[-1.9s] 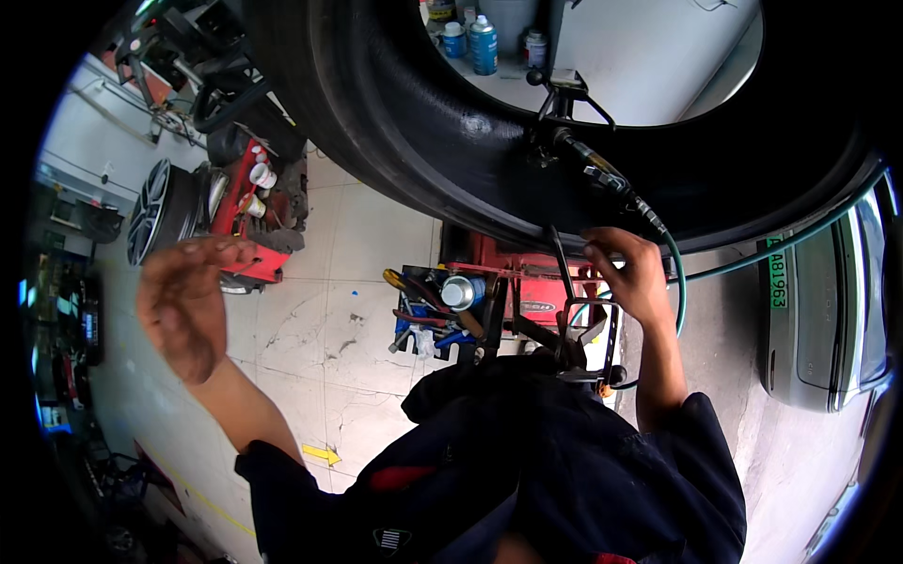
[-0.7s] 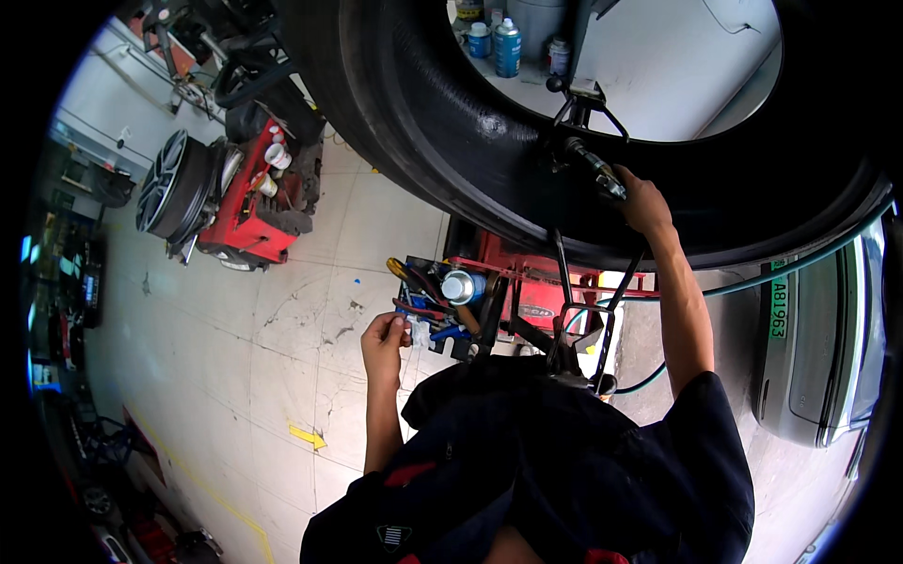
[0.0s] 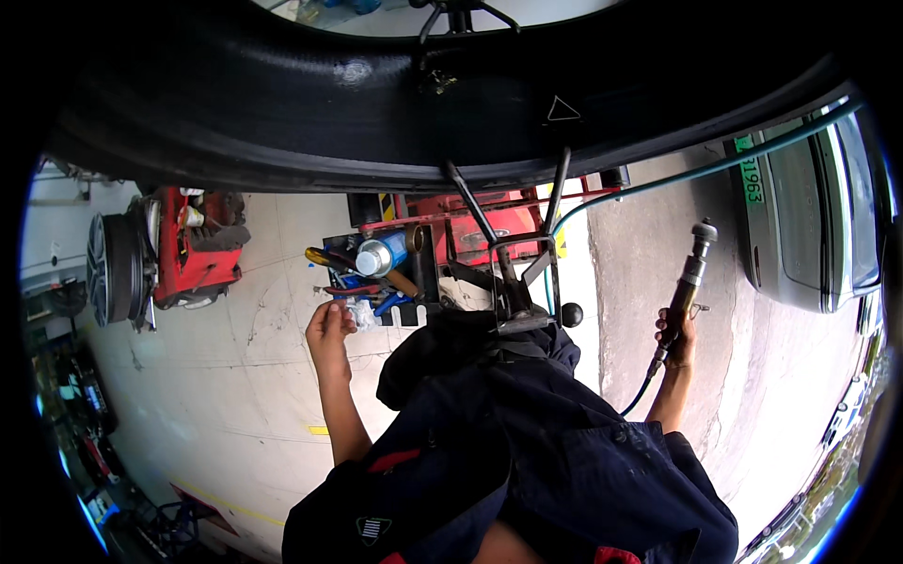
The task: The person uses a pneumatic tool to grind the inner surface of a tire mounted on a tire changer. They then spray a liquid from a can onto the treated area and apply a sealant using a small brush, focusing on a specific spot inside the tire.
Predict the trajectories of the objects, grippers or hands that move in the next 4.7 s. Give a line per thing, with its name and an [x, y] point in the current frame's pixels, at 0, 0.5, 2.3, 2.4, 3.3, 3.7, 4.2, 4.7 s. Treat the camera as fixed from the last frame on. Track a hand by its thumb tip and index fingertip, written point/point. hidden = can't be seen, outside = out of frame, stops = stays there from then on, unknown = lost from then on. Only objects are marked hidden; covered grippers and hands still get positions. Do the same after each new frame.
pneumatic grinder: [687, 282] [654, 273] hidden hidden hidden hidden hidden hidden
black car tire: [451, 106] [451, 106] [413, 104] [406, 97] [397, 85] [386, 95] [394, 71] [411, 70]
teal air hose with orange ball: [621, 193] [654, 260] hidden hidden hidden hidden hidden [644, 188]
left hand: [335, 306]/[344, 304] [420, 254]/[423, 255] [89, 208]/[96, 166] [85, 206]/[95, 163] [99, 155]/[116, 119] [120, 164]/[139, 131] [143, 177]/[158, 151] [109, 175]/[122, 143]
right hand: [681, 309]/[675, 294] [663, 307]/[643, 305] unknown

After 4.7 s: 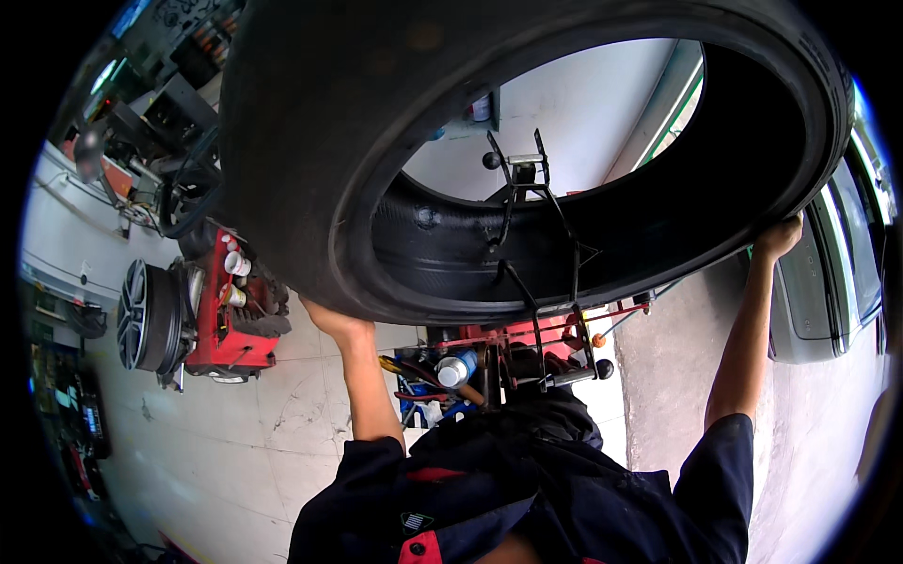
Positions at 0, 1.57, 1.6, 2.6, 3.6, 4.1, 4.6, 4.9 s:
pneumatic grinder: hidden hidden hidden hidden hidden [659, 454] [685, 485] [696, 553]
black car tire: [522, 233] [507, 230] [507, 230] [496, 244] [518, 239] [562, 267] [619, 237] [619, 237]
teal air hose with orange ball: [621, 321] [621, 321] [621, 321] [621, 321] [621, 321] [719, 354] [783, 423] [712, 477]
left hand: [302, 281]/[308, 252] [248, 165]/[293, 107] [248, 170]/[291, 111] [264, 188]/[288, 138] [255, 293]/[275, 243] [475, 440]/[435, 387] [643, 551]/[641, 547] outside
right hand: [790, 208]/[786, 195] [792, 213]/[783, 208] [794, 212]/[785, 207] [782, 213]/[772, 204] [789, 245]/[779, 245] [748, 332]/[733, 331] [784, 414]/[776, 422] [714, 528]/[723, 528]

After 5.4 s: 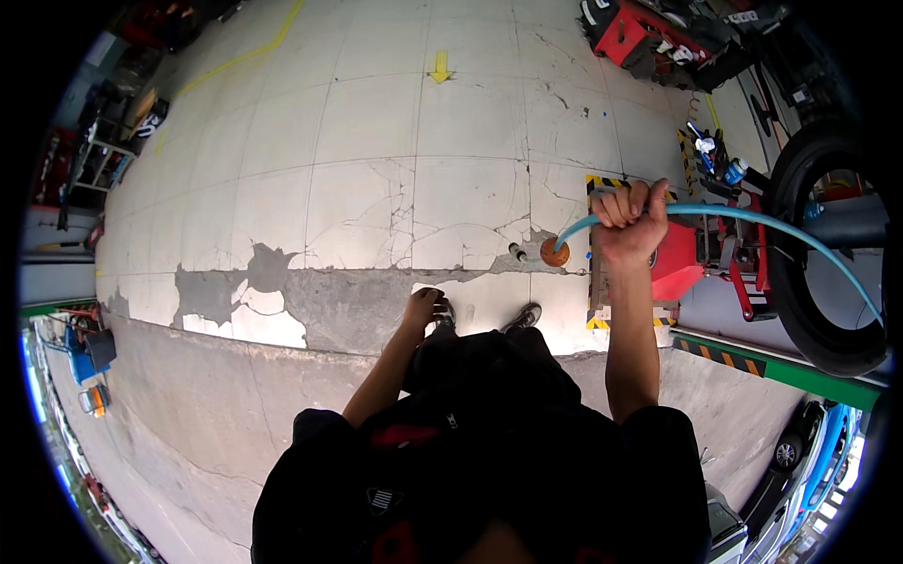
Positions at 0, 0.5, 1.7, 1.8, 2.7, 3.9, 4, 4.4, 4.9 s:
pneumatic grinder: [518, 254] [473, 197] [866, 292] [867, 269] [852, 222] [816, 191] stops
teal air hose with orange ball: [663, 209] [557, 427] [762, 339] [775, 342] [775, 295] [787, 305] stops
left hand: [436, 291]/[443, 294] [430, 200]/[494, 179] [869, 298]/[867, 293] [872, 274]/[868, 273] [851, 219]/[851, 222] [820, 190]/[818, 193] stops
right hand: [669, 182]/[641, 215] outside [867, 307]/[859, 295] [870, 279]/[863, 274] [857, 232]/[849, 234] [821, 193]/[816, 201] [821, 197]/[815, 206] [823, 193]/[818, 202] [820, 191]/[815, 198]

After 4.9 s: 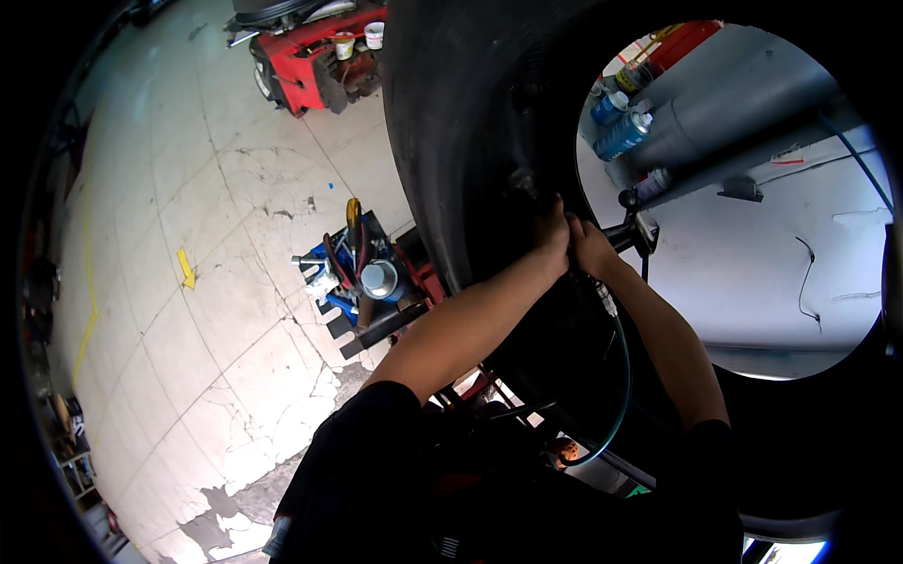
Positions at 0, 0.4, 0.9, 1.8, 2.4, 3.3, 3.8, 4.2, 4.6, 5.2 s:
pneumatic grinder: [556, 220] [553, 218] [554, 243] [543, 228] [551, 227] [547, 217] [551, 236] [548, 225] [547, 218] [552, 215]
teal air hose with orange ball: [628, 384] [623, 377] [627, 379] [621, 367] [624, 371] [626, 363] [623, 371] [625, 364] [628, 363] [632, 366]
left hand: [557, 202]/[560, 206] [559, 202]/[556, 205] [551, 218]/[541, 221] [536, 199]/[531, 207] [547, 205]/[542, 210] [543, 197]/[538, 203] [541, 206]/[536, 212] [540, 199]/[537, 206] [540, 191]/[540, 202] [549, 191]/[549, 196]

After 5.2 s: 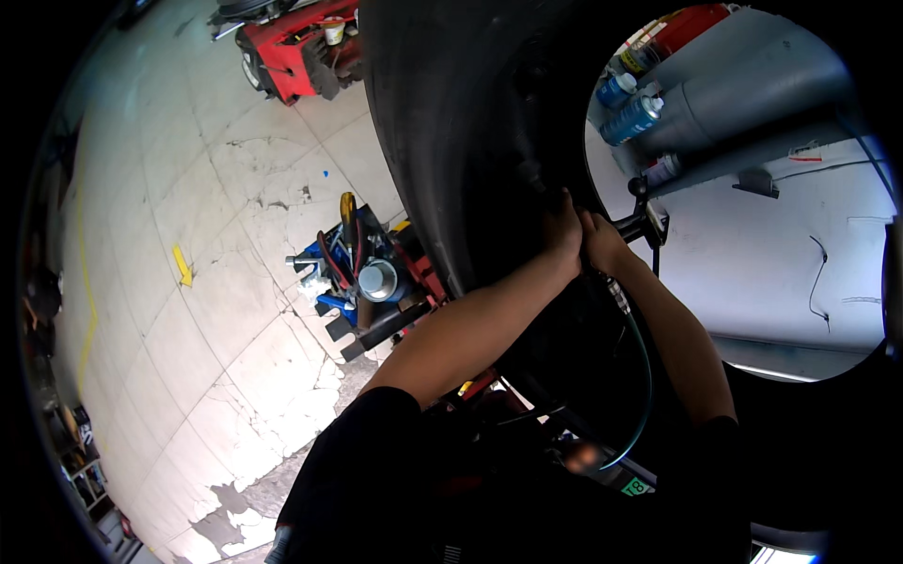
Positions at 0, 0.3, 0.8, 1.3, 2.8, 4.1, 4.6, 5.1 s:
right hand: [581, 212]/[578, 224] [581, 219]/[574, 229] [582, 230]/[578, 227] [584, 216]/[580, 233] [587, 210]/[581, 231] [577, 216]/[573, 234] stops

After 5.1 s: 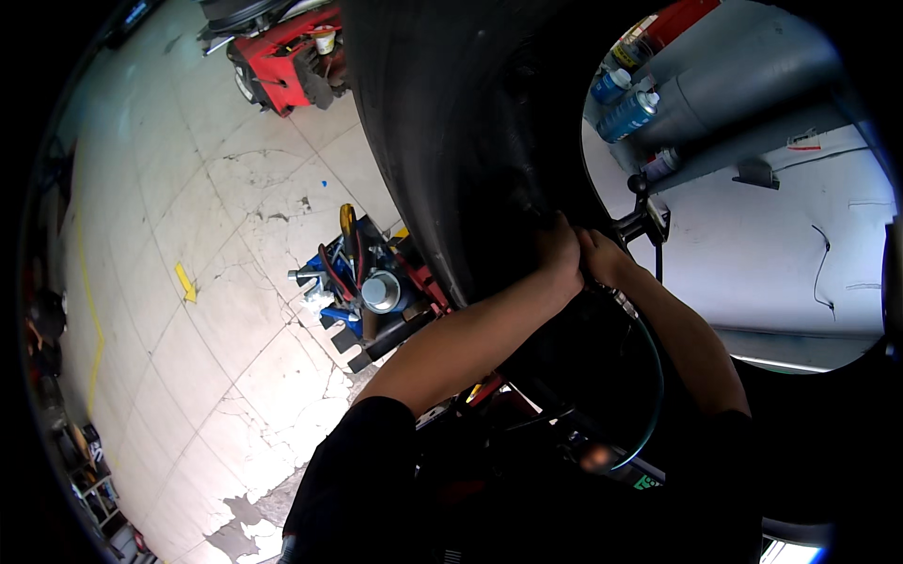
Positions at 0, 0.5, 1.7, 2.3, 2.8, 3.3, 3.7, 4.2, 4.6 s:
right hand: [575, 227]/[578, 249] [569, 224]/[571, 243] [587, 231]/[585, 240] [572, 228]/[574, 243] [586, 231]/[584, 240] [583, 235]/[579, 241] [585, 234]/[582, 238] [577, 221]/[572, 228] [579, 217]/[572, 223]

